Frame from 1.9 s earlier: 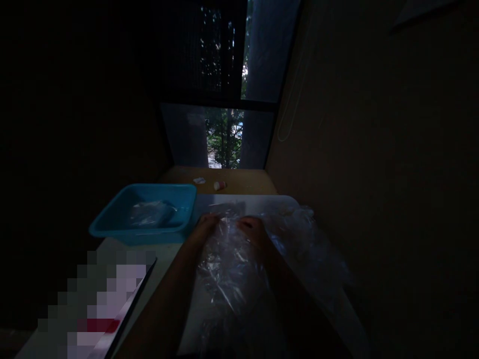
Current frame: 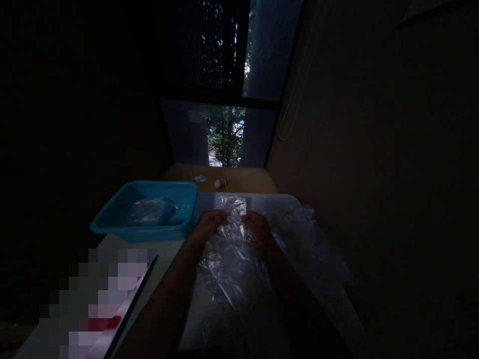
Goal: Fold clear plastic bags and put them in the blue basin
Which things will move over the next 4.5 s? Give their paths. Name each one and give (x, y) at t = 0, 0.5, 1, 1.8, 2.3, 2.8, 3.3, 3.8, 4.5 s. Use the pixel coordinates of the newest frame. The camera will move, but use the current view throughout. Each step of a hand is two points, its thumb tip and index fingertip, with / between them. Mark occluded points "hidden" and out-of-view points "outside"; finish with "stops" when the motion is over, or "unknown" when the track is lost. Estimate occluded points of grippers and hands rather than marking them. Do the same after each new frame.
left hand: (227, 216)/(229, 218) (228, 215)/(229, 218) (226, 216)/(228, 217) (225, 215)/(228, 217) (224, 215)/(224, 222) (223, 218)/(227, 217) (221, 211)/(224, 208) (229, 216)/(228, 215) (236, 221)/(230, 229)
right hand: (242, 217)/(243, 224) (243, 217)/(244, 224) (243, 217)/(244, 224) (243, 218)/(241, 222) (244, 218)/(244, 224) (246, 217)/(240, 215) (241, 219)/(238, 216) (243, 216)/(240, 215) (249, 211)/(248, 215)

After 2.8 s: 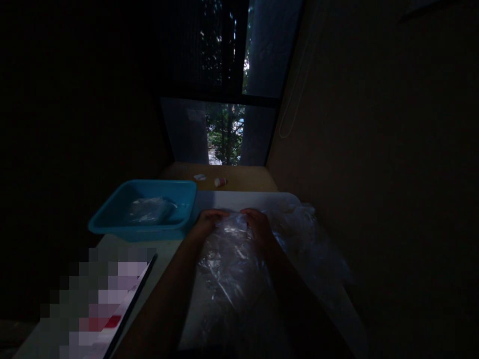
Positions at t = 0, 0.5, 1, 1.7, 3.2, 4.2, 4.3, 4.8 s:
left hand: (223, 217)/(227, 216) (221, 210)/(224, 207) (229, 215)/(227, 213) (235, 220)/(230, 227) (229, 213)/(221, 221) (232, 219)/(225, 223) (232, 220)/(227, 223) (233, 222)/(228, 226)
right hand: (246, 216)/(240, 213) (241, 218)/(238, 214) (242, 215)/(240, 213) (249, 209)/(247, 214) (240, 217)/(240, 224) (240, 218)/(241, 225) (240, 218)/(242, 225) (238, 219)/(247, 227)

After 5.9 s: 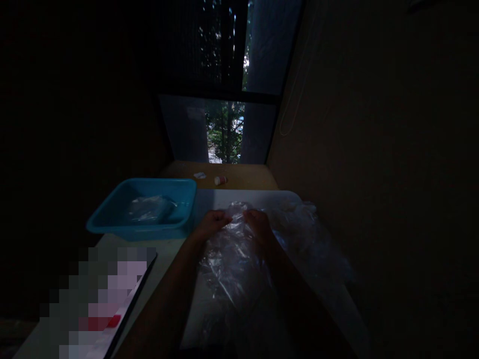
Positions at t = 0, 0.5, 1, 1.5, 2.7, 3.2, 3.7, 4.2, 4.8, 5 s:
left hand: (233, 219)/(227, 225) (233, 220)/(227, 226) (232, 215)/(229, 222) (231, 215)/(229, 221) (229, 212)/(227, 219) (228, 210)/(227, 217) (227, 209)/(228, 214) (226, 208)/(226, 214) (232, 215)/(229, 213) (231, 216)/(229, 214)

